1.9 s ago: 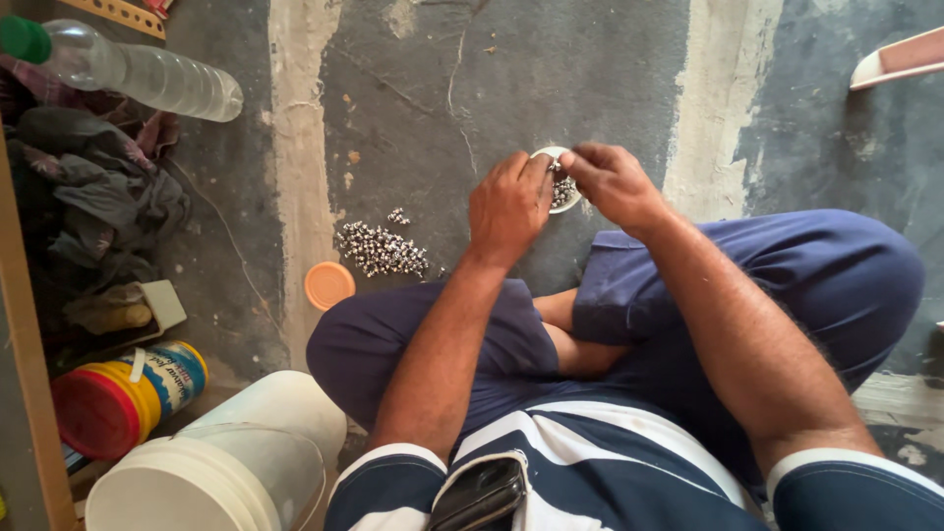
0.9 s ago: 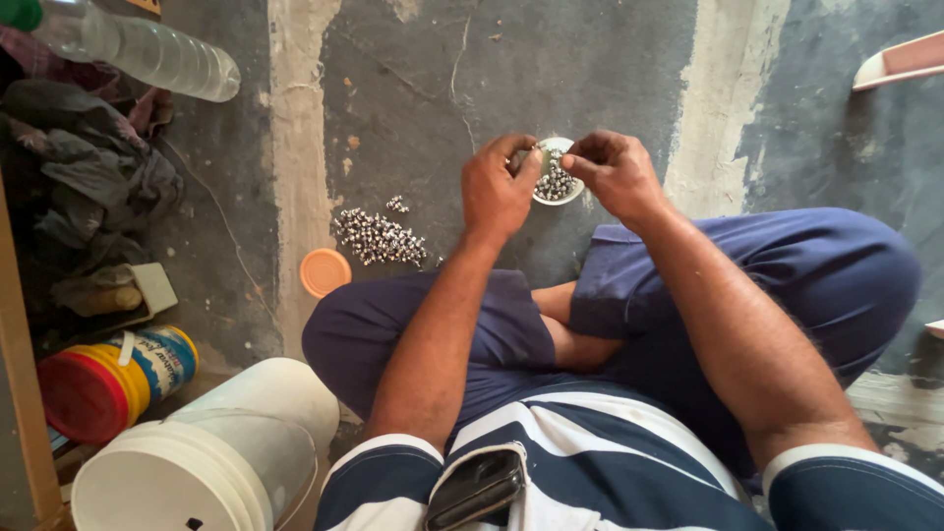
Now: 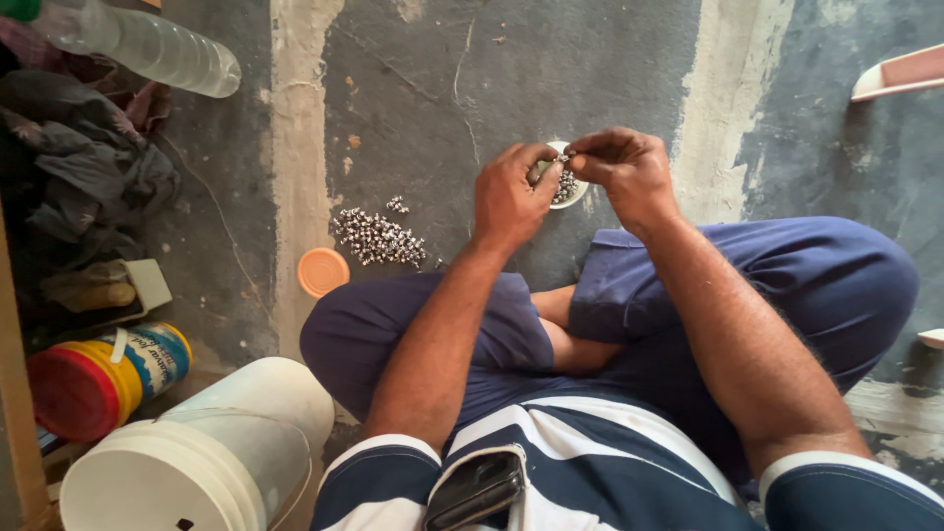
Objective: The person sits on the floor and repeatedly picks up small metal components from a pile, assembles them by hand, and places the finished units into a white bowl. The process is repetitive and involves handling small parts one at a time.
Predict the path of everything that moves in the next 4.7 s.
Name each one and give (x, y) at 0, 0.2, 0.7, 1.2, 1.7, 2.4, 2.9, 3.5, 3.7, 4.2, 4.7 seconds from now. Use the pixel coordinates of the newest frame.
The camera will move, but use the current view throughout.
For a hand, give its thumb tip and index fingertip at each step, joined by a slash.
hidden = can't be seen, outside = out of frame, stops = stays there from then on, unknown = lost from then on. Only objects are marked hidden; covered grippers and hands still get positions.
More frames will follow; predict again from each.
small metal bead components: (562, 159) (563, 160) (565, 159) (563, 163) (564, 164) (555, 156) (563, 139) (557, 148) (557, 145) (556, 142) hidden
right hand: (575, 160)/(577, 148) (573, 164)/(577, 152) (572, 166)/(571, 149) (572, 169)/(571, 155) (573, 171)/(573, 160) (572, 157)/(572, 147) (574, 146)/(571, 132) (571, 154)/(568, 141) (571, 135)/(577, 141) (572, 124)/(575, 129) (577, 137)/(578, 144)

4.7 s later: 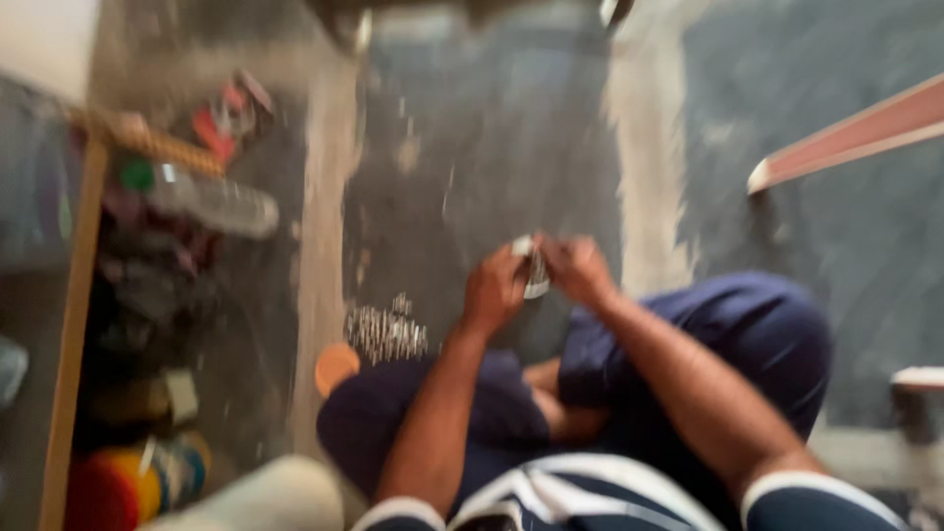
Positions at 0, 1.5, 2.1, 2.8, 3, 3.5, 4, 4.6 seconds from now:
small metal bead components: hidden (506, 263) (518, 267) (527, 262) stops
left hand: (525, 269)/(526, 259) (505, 262)/(512, 248) (519, 273)/(517, 242) (525, 263)/(523, 254) stops
right hand: (543, 249)/(546, 255) (534, 263)/(533, 255) (523, 275)/(524, 261) (538, 260)/(534, 254) (538, 264)/(532, 254) (534, 266)/(530, 255) (539, 260)/(537, 258) (535, 261)/(531, 250)

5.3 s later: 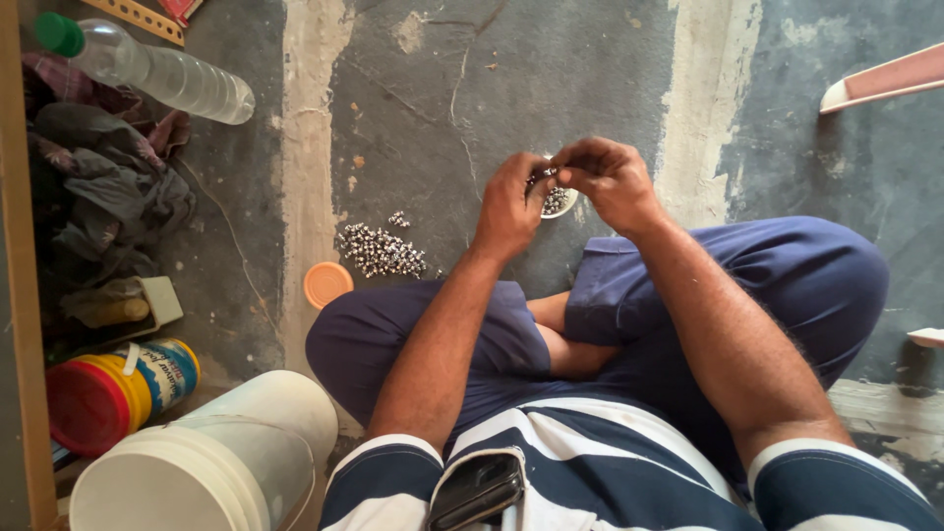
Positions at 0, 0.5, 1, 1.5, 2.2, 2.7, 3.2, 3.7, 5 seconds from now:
small metal bead components: (549, 173) (522, 170) (533, 166) (547, 163) (543, 173) (549, 171) (549, 170) (547, 169) (509, 181)
left hand: (551, 177)/(546, 166) (508, 156)/(514, 148) (526, 157)/(530, 167) (545, 176)/(547, 157) (548, 178)/(546, 158) (545, 176)/(545, 161) (545, 174)/(544, 162) (545, 178)/(544, 162) (495, 144)/(514, 145)

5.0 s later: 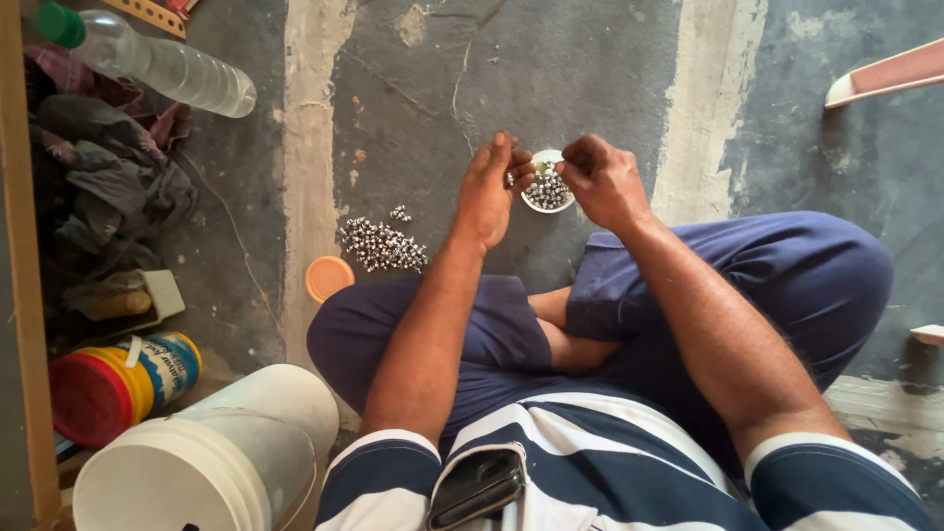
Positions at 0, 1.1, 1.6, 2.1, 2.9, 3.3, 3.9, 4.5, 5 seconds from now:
small metal bead components: (510, 178) (542, 161) (552, 158) (553, 160) (550, 159) hidden hidden hidden hidden
left hand: (497, 141)/(516, 142) (528, 151)/(540, 137) (551, 165)/(547, 151) (550, 165)/(547, 153) (550, 166)/(547, 154) (544, 160)/(536, 143) (377, 178)/(381, 179) (425, 197)/(424, 196) (417, 189)/(418, 186)
right hand: (559, 162)/(569, 153) (551, 171)/(544, 156) (565, 162)/(562, 151) (560, 161)/(558, 150) (562, 159)/(557, 149) (562, 158)/(562, 157) (547, 166)/(554, 157) (587, 175)/(597, 158) (569, 178)/(580, 160)

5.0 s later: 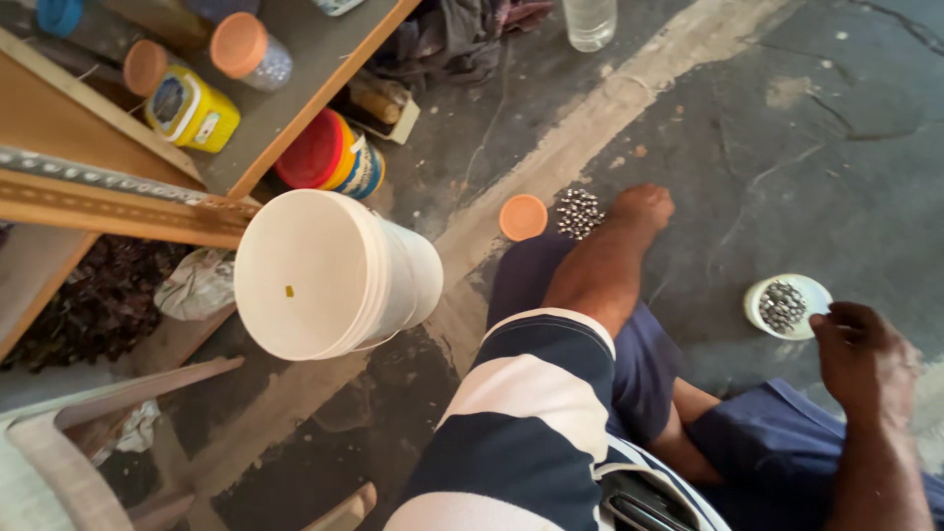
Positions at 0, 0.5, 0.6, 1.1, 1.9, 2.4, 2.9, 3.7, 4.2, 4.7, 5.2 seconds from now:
small metal bead components: hidden hidden hidden hidden (828, 315) (848, 328) (846, 327) (849, 325) (850, 320) (842, 329) (842, 325)
left hand: (656, 216)/(654, 214) (631, 205)/(632, 202) (626, 203)/(626, 202) (616, 218)/(621, 205) (840, 324)/(856, 306) (853, 330)/(870, 317) (846, 329)/(840, 322) (849, 335)/(841, 323) (849, 323)/(869, 310) (842, 331)/(851, 321) (841, 325)/(853, 315)
right hand: (817, 317)/(836, 313) (823, 308)/(840, 304) (818, 310)/(843, 308) (828, 326)/(842, 319) (838, 330)/(839, 316) (838, 339)/(868, 331) (840, 337)/(862, 327) (849, 338)/(874, 325) (866, 336)/(884, 326) (855, 334)/(869, 327) (841, 333)/(865, 326)

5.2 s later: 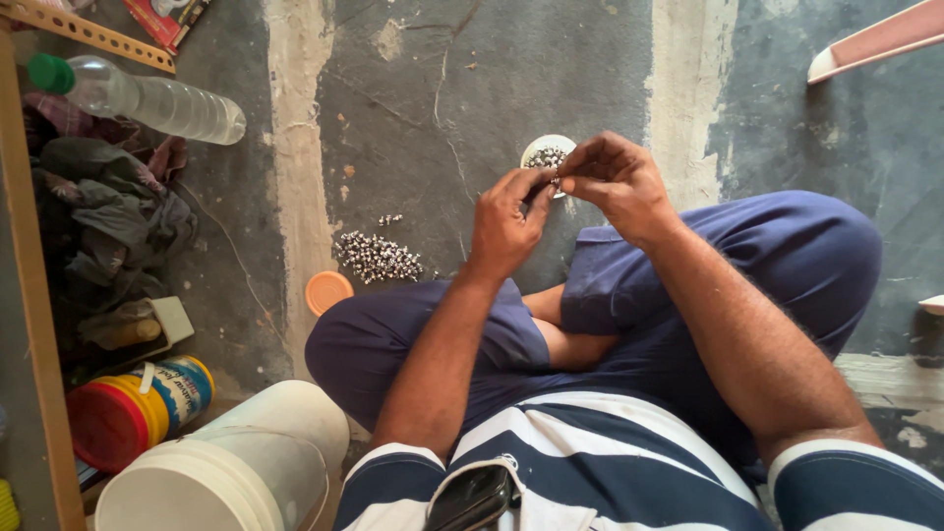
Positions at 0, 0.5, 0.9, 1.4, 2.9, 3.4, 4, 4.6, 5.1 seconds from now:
left hand: (551, 187)/(550, 172) (546, 181)/(544, 165) (547, 177)/(545, 164) (550, 187)/(538, 156) (398, 191)/(397, 181) (402, 185)/(404, 179) (411, 133)/(422, 138) (361, 159)/(373, 153) (369, 150)/(381, 152)
right hand: (566, 183)/(573, 163) (564, 181)/(565, 168) (570, 167)/(567, 157) (576, 158)/(581, 155) (499, 282)/(506, 261) (507, 285)/(516, 268) (463, 259)/(458, 228) (402, 278)/(387, 268) (411, 248)/(416, 245)

